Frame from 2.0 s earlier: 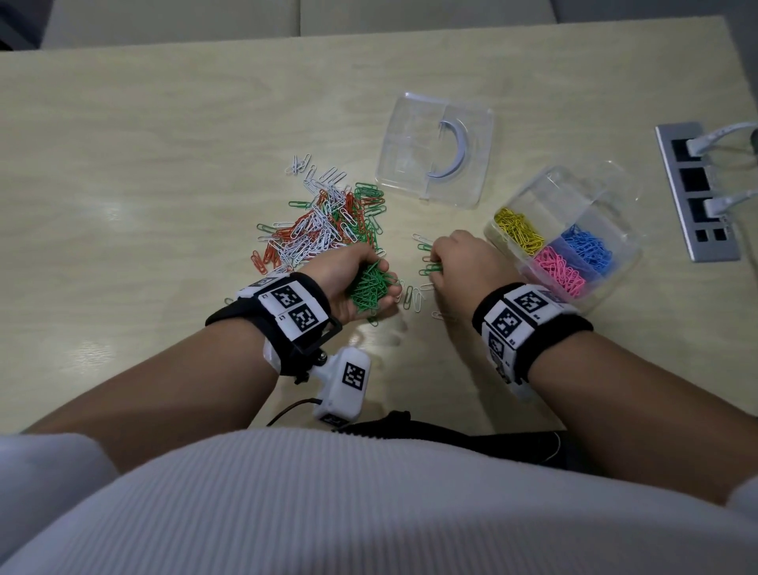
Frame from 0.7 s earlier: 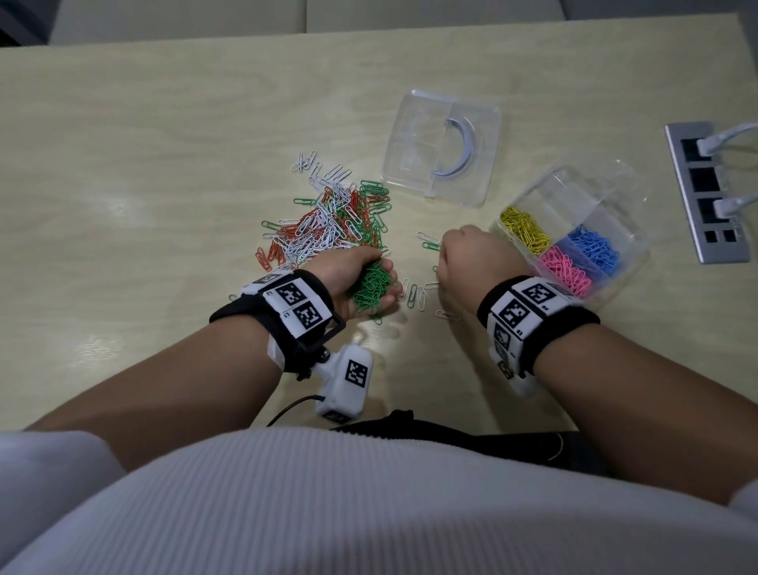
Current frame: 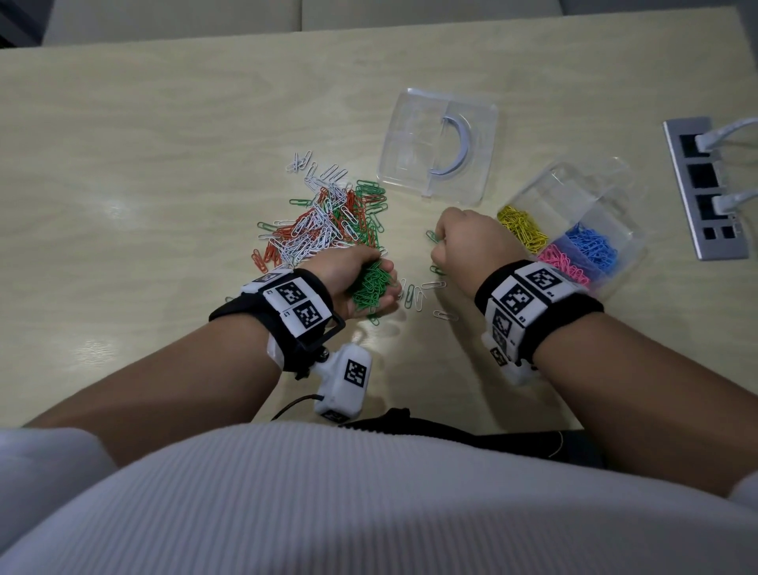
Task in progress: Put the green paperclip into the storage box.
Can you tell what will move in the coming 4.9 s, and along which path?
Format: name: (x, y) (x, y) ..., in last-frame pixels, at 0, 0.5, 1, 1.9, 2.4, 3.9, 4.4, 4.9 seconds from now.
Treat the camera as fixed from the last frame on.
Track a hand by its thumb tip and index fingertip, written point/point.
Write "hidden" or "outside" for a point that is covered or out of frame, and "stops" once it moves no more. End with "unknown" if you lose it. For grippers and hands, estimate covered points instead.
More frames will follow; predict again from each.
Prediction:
bunch of green paperclips: (372, 285) (372, 285) (364, 290) (335, 298) (328, 308) (297, 302) (301, 301) (300, 291)
left hand: (378, 253)/(388, 265) (381, 257)/(392, 265) (373, 262)/(384, 271) (344, 271)/(357, 280) (339, 284)/(350, 297) (308, 270)/(312, 280) (310, 271)/(317, 282) (309, 259)/(312, 268)
right hand: (444, 245)/(444, 232) (425, 247)/(420, 249) (422, 272)/(427, 266) (401, 291)/(410, 280) (346, 302)/(345, 303) (372, 312)/(390, 310) (339, 289)/(348, 288) (340, 261)/(340, 228)

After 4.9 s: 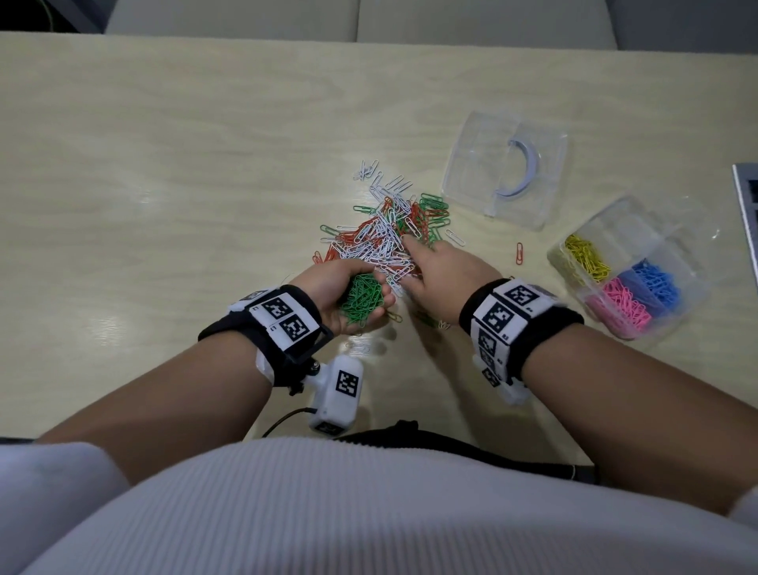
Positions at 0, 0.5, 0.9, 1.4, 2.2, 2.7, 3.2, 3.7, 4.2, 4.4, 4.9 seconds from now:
bunch of green paperclips: (361, 298) (369, 289) (371, 290) (369, 291) (418, 276) (552, 243) (625, 202) (602, 280) stops
clear compartment storage box: (627, 268) (627, 268) (627, 268) (627, 268) (627, 268) (618, 257) (628, 267) (635, 267) (629, 262) (625, 264) (620, 302)
left hand: (375, 268)/(381, 277) (382, 259)/(390, 269) (383, 257)/(392, 268) (383, 260)/(391, 270) (442, 252)/(451, 264) (577, 218)/(599, 228) (636, 169)/(666, 184) (664, 196)/(695, 196) (643, 190)/(663, 183) (582, 226)/(588, 210) (556, 252)/(580, 239)
right hand: (403, 272)/(404, 239) (450, 237)/(444, 228) (447, 229)/(435, 212) (433, 240)/(430, 235) (443, 254)/(433, 251) (615, 299)/(673, 254) (631, 333)/(657, 290) (637, 337)/(654, 301) (685, 290)/(680, 263) (710, 270)/(683, 250) (657, 283)/(636, 264)

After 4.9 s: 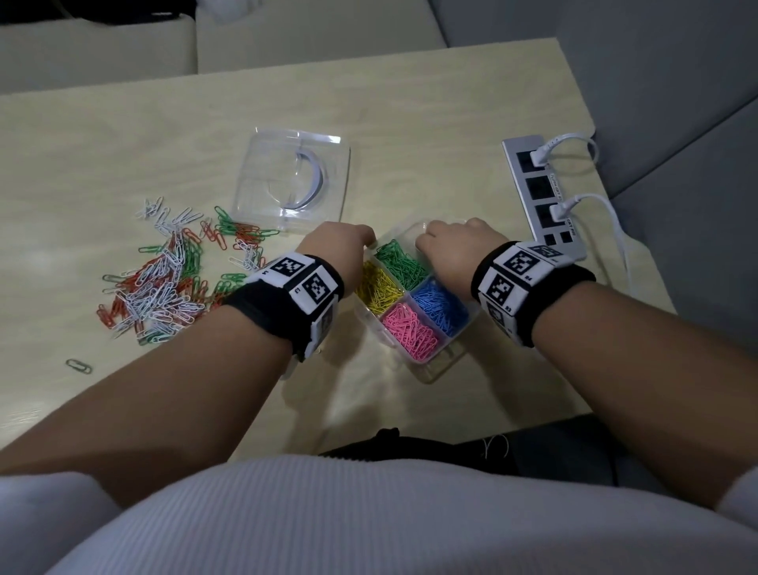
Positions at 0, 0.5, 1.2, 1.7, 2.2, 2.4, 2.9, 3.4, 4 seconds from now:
clear compartment storage box: (422, 288) (418, 295) (414, 298) (415, 299) (403, 292) stops
left hand: (342, 255)/(370, 237) (334, 258)/(365, 242) (336, 257)/(363, 243) (336, 259)/(363, 244) (319, 271)/(328, 263) (239, 289)/(251, 287) (155, 313)/(169, 311) (157, 258)/(194, 278) (165, 289)/(185, 306)
right hand: (436, 265)/(421, 251) (449, 273)/(435, 277) (432, 280)/(420, 273) (443, 273)/(430, 279) (354, 252)/(347, 253) (272, 281)/(266, 281) (243, 279)/(235, 275) (154, 297)/(149, 293) (244, 285)/(241, 289)

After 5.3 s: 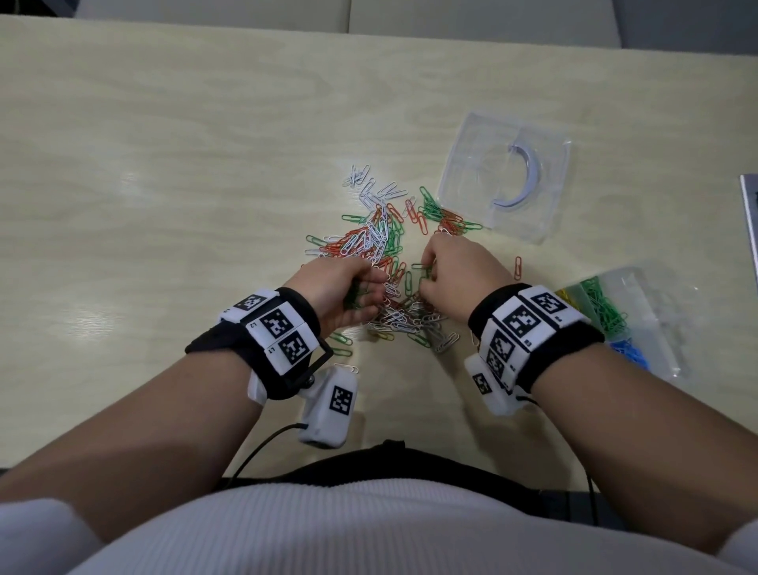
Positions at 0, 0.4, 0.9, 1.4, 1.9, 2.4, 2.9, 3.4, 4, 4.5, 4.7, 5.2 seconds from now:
bunch of green paperclips: (352, 295) (357, 296) (358, 296) (363, 294) (358, 296) (359, 287) (358, 292) (364, 294) (362, 297) (371, 293) (363, 299) (365, 297)
right hand: (424, 276)/(425, 262) (413, 268)/(421, 261) (407, 270)/(416, 263) (385, 246)/(385, 257) (423, 248)/(420, 236) (398, 263)/(401, 259) (412, 251)/(406, 242) (438, 253)/(428, 241) (439, 255)/(449, 248) (384, 251)/(382, 260) (400, 256)/(402, 246) (411, 261)/(421, 250)

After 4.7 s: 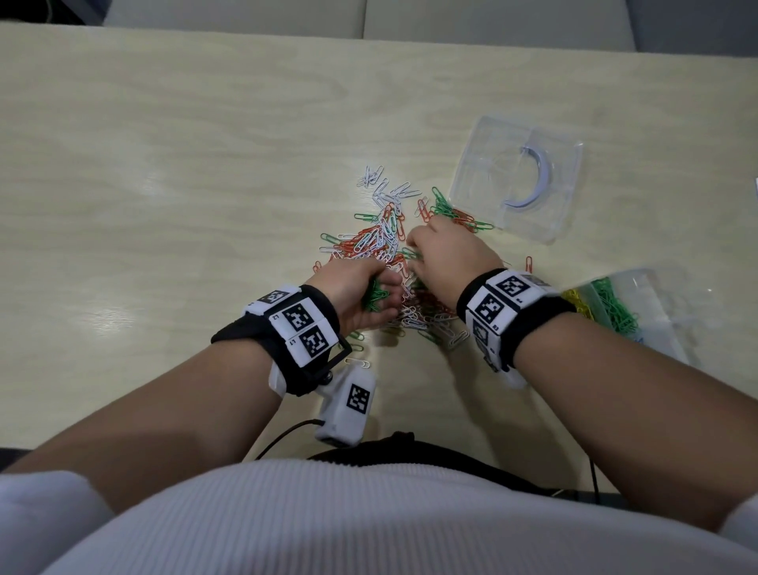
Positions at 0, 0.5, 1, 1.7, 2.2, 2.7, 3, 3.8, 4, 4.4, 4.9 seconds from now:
bunch of green paperclips: (375, 295) (377, 293) (379, 299) (380, 298) (383, 300) (385, 306) (392, 303) (397, 304) (392, 299) (392, 299) (385, 294)
left hand: (386, 265)/(400, 279) (384, 266)/(403, 278) (387, 271)/(402, 285) (388, 269)/(405, 285) (395, 271)/(409, 288) (397, 276)/(413, 293) (402, 278)/(419, 295) (409, 278)/(420, 287) (399, 269)/(413, 285) (398, 269)/(415, 287) (390, 264)/(407, 279)
right hand: (412, 254)/(414, 244) (422, 259)/(432, 249) (451, 270)/(431, 266) (440, 287)/(448, 280) (467, 267)/(455, 277) (449, 293)/(460, 298) (424, 298)/(432, 298) (412, 281)/(400, 288) (466, 256)/(458, 255) (458, 262)/(459, 265) (460, 252)/(458, 221)

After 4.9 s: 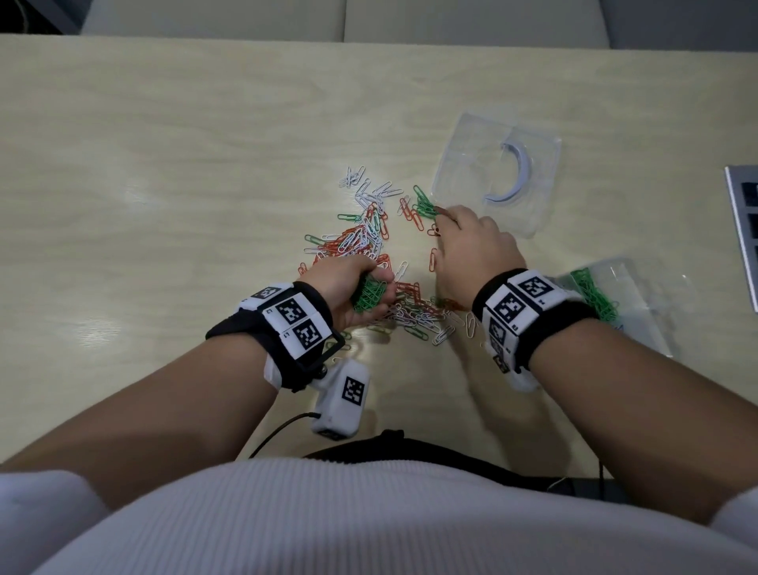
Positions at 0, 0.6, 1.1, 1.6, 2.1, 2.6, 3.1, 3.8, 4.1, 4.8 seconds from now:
bunch of green paperclips: (370, 293) (372, 291) (370, 286) (365, 286) (343, 285) (322, 285) (293, 281) (285, 284) (299, 283) (313, 291)
left hand: (373, 263)/(390, 277) (379, 258)/(395, 275) (374, 255)/(391, 269) (371, 258)/(384, 265) (346, 254)/(362, 267) (327, 255)/(339, 264) (292, 250)/(310, 261) (283, 257)/(297, 266) (298, 256)/(313, 266) (316, 260)/(328, 271)
right hand: (443, 249)/(439, 219) (435, 212)/(423, 192) (431, 213)/(430, 212) (383, 241)/(381, 246) (399, 235)/(401, 234) (356, 195)/(353, 207) (306, 236)/(308, 236) (300, 238)/(305, 236) (323, 220)/(322, 234) (393, 228)/(396, 229)

